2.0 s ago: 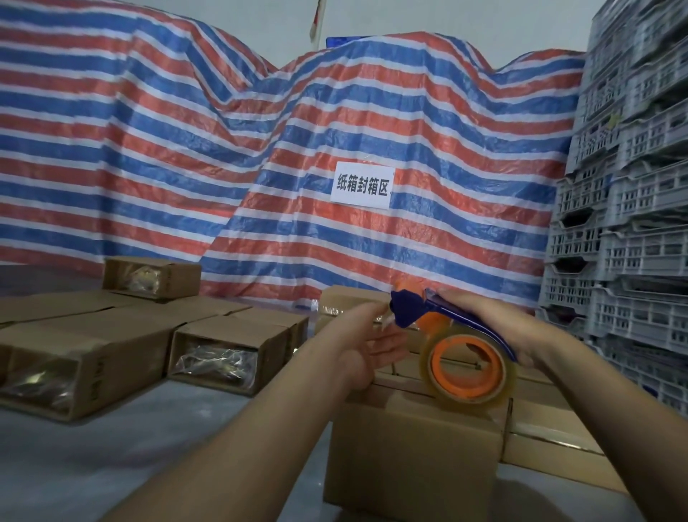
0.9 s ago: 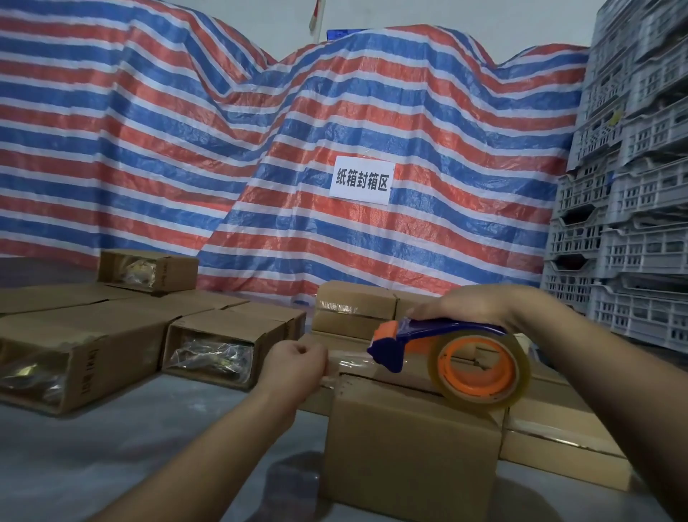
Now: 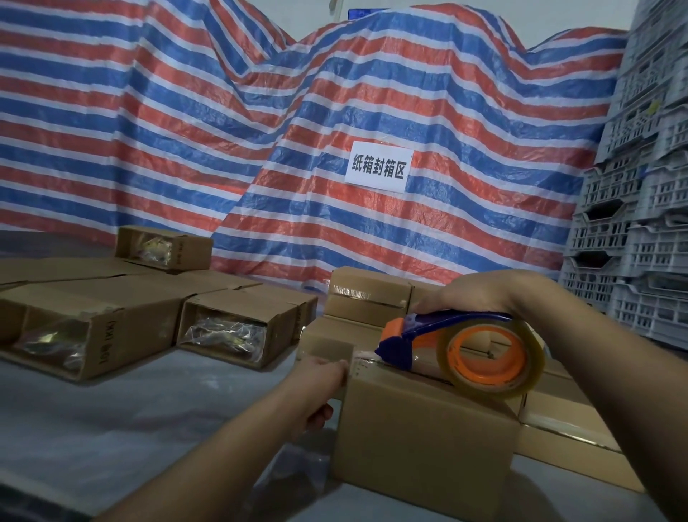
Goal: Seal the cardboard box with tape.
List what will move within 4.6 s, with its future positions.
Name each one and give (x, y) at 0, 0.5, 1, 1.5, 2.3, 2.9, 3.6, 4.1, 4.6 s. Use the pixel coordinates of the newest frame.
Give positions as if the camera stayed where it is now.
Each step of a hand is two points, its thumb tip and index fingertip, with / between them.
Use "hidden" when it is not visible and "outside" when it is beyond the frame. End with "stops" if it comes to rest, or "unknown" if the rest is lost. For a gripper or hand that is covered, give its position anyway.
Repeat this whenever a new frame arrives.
blue and orange tape dispenser: (468, 349) (466, 350) (468, 347) (535, 371) (538, 376) (598, 412) outside (611, 437) (603, 495)
left hand: (345, 361)/(345, 378) (351, 317)/(348, 347) (364, 342)/(357, 371) (365, 345)/(358, 374) (438, 403)/(422, 356) (496, 414)/(453, 364) (535, 446)/(508, 374) (536, 446)/(517, 387) (533, 446)/(510, 382)
right hand: (406, 301)/(422, 322) (405, 302)/(418, 322) (411, 301)/(428, 325) (467, 323)/(497, 350) (478, 325)/(483, 349) (529, 351)/(549, 385) (605, 356)/(652, 397) (548, 394)/(600, 400) (574, 458)/(641, 502)

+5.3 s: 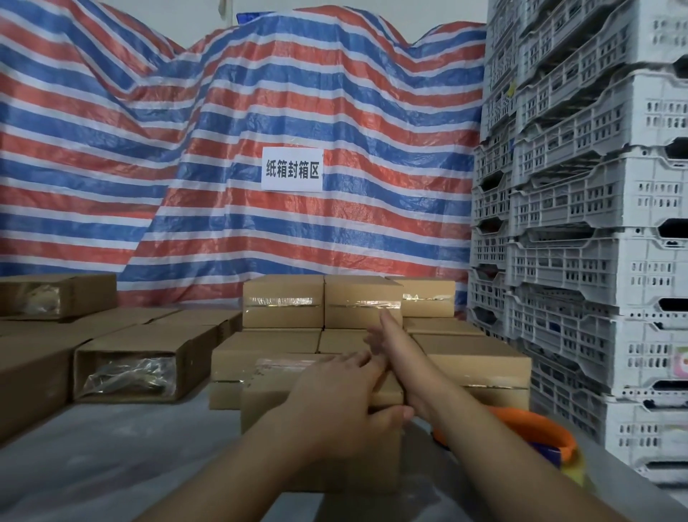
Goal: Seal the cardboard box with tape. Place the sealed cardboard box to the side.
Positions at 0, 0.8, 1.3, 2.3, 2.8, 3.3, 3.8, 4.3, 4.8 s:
small brown cardboard box: (323, 428) (324, 425) (325, 425) (453, 270) (464, 301) (449, 303) (438, 310) (437, 303) (437, 303)
left hand: (411, 407)/(391, 354) (287, 370)/(269, 335) (289, 391)/(254, 347) (414, 235)/(407, 228) (459, 284)/(435, 268) (444, 287)/(430, 277) (430, 289)/(407, 284) (414, 257)/(400, 270) (367, 223)/(342, 251)
right hand: (379, 306)/(363, 322) (390, 352)/(387, 344) (358, 384)/(386, 350) (495, 232)/(494, 254) (486, 263)/(486, 283) (462, 265)/(466, 285) (458, 279)/(455, 293) (474, 246)/(476, 258) (412, 204)/(429, 217)

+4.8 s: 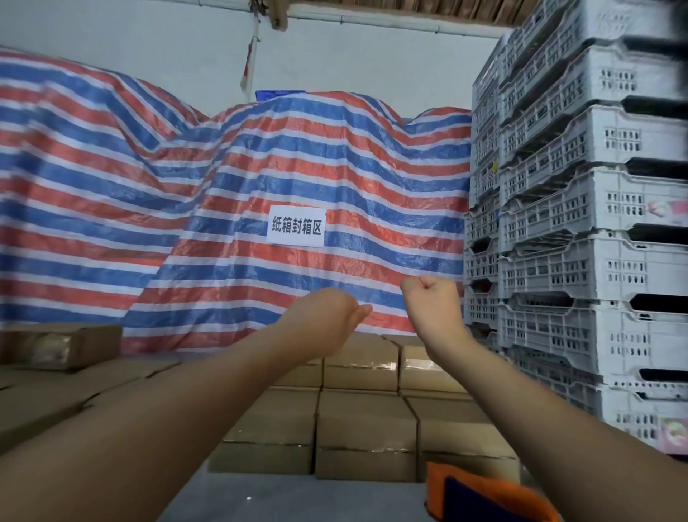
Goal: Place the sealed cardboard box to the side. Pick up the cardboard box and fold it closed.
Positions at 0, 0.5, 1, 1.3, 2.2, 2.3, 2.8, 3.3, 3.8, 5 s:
small brown cardboard box: (62, 346) (62, 346) (62, 346) (62, 346) (55, 350) (56, 349) (86, 324) (182, 322) (255, 352) (350, 492)
left hand: (367, 302)/(345, 324) (293, 354)/(288, 376) (195, 369)/(195, 385) (101, 333)/(90, 349) (28, 350)/(44, 333) (28, 354)/(43, 338) (72, 292)/(68, 279) (167, 278)/(168, 281) (241, 298)/(242, 304) (306, 397)/(320, 394)
right hand: (406, 285)/(419, 301) (346, 347)/(350, 370) (239, 340)/(233, 360) (136, 316)/(137, 330) (66, 338)/(74, 323) (73, 337)/(75, 335) (131, 292)/(130, 300) (227, 272)/(229, 282) (298, 296)/(304, 307) (385, 403)/(387, 400)

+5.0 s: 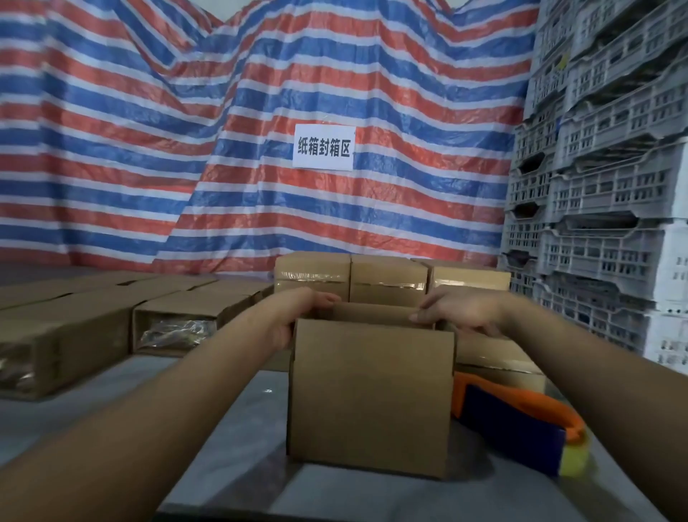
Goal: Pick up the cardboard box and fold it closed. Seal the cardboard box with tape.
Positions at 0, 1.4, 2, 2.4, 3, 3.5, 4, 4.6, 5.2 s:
small brown cardboard box: (371, 390) (369, 375) (367, 376) (367, 374) (369, 378) (368, 388) (368, 387) (369, 391) (365, 394)
left hand: (328, 306)/(341, 303) (314, 323)/(335, 337) (322, 327)/(330, 321) (322, 319)/(339, 332) (298, 285)/(341, 321) (329, 329)/(334, 334) (324, 329)/(313, 291) (327, 327)/(333, 319) (410, 368)/(402, 328)
right hand: (408, 314)/(411, 312) (431, 327)/(414, 356) (442, 317)/(405, 348) (427, 320)/(401, 351) (418, 333)/(400, 349) (429, 317)/(399, 337) (405, 340)/(403, 313) (403, 339)/(395, 334) (419, 325)/(410, 323)

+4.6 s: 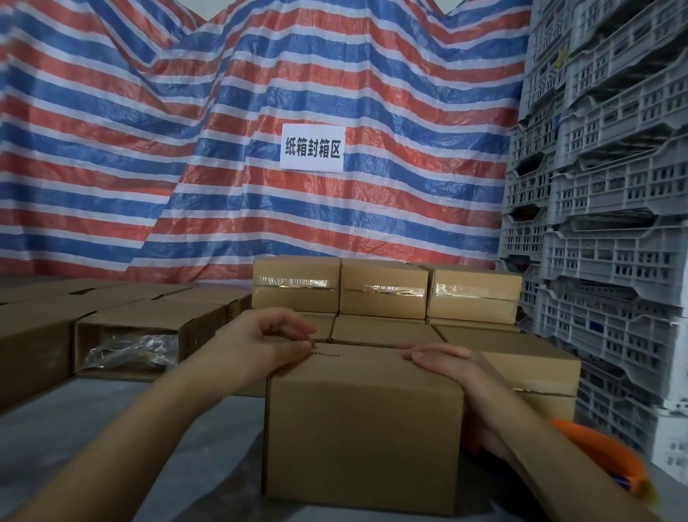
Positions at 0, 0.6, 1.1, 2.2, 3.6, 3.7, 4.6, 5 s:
blue and orange tape dispenser: (586, 461) (586, 461) (548, 457) (402, 281) (409, 310) (395, 311) (365, 323) (365, 325)
left hand: (310, 344)/(318, 332) (419, 399)/(405, 343) (415, 396)/(399, 342) (318, 278)/(359, 314) (285, 309)/(293, 309) (278, 310)/(285, 312) (260, 380)/(260, 381) (276, 385)/(274, 403)
right hand: (407, 358)/(396, 352) (426, 340)/(415, 337) (492, 424)/(529, 424) (405, 228)/(386, 258) (375, 259)/(380, 279) (363, 260)/(359, 275) (318, 277)/(343, 303) (318, 276)/(339, 299)

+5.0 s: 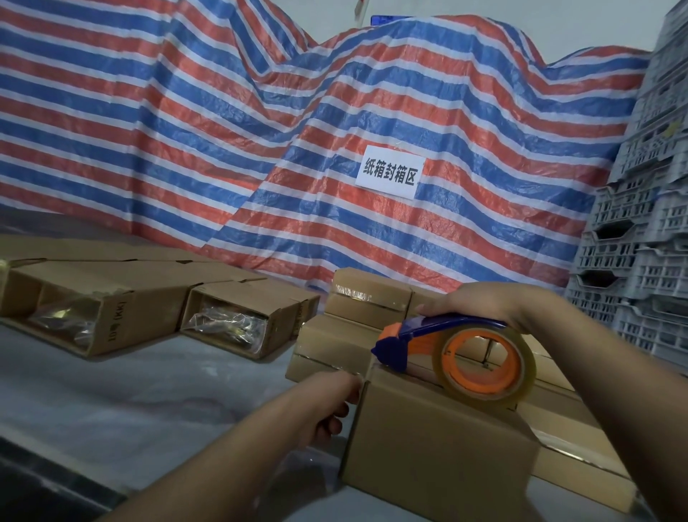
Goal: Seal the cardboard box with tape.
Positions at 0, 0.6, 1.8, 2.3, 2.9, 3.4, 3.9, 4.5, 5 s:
blue and orange tape dispenser: (460, 357) (463, 357) (536, 380) (617, 396) (614, 438) outside (667, 444) (657, 486) outside
left hand: (358, 387)/(356, 402) (382, 356)/(372, 372) (414, 339)/(403, 353) (447, 392)/(429, 360) (543, 457)/(499, 395) (537, 455)/(524, 391) (536, 449)/(523, 394) (542, 454)/(518, 395) (536, 452)/(518, 392)
right hand: (414, 303)/(425, 327) (415, 304)/(423, 324) (468, 330)/(486, 351) (539, 340)/(553, 370) (547, 364)/(554, 395) (622, 376)/(648, 415) (567, 386)/(610, 394) (606, 426)/(644, 440) (582, 486)/outside

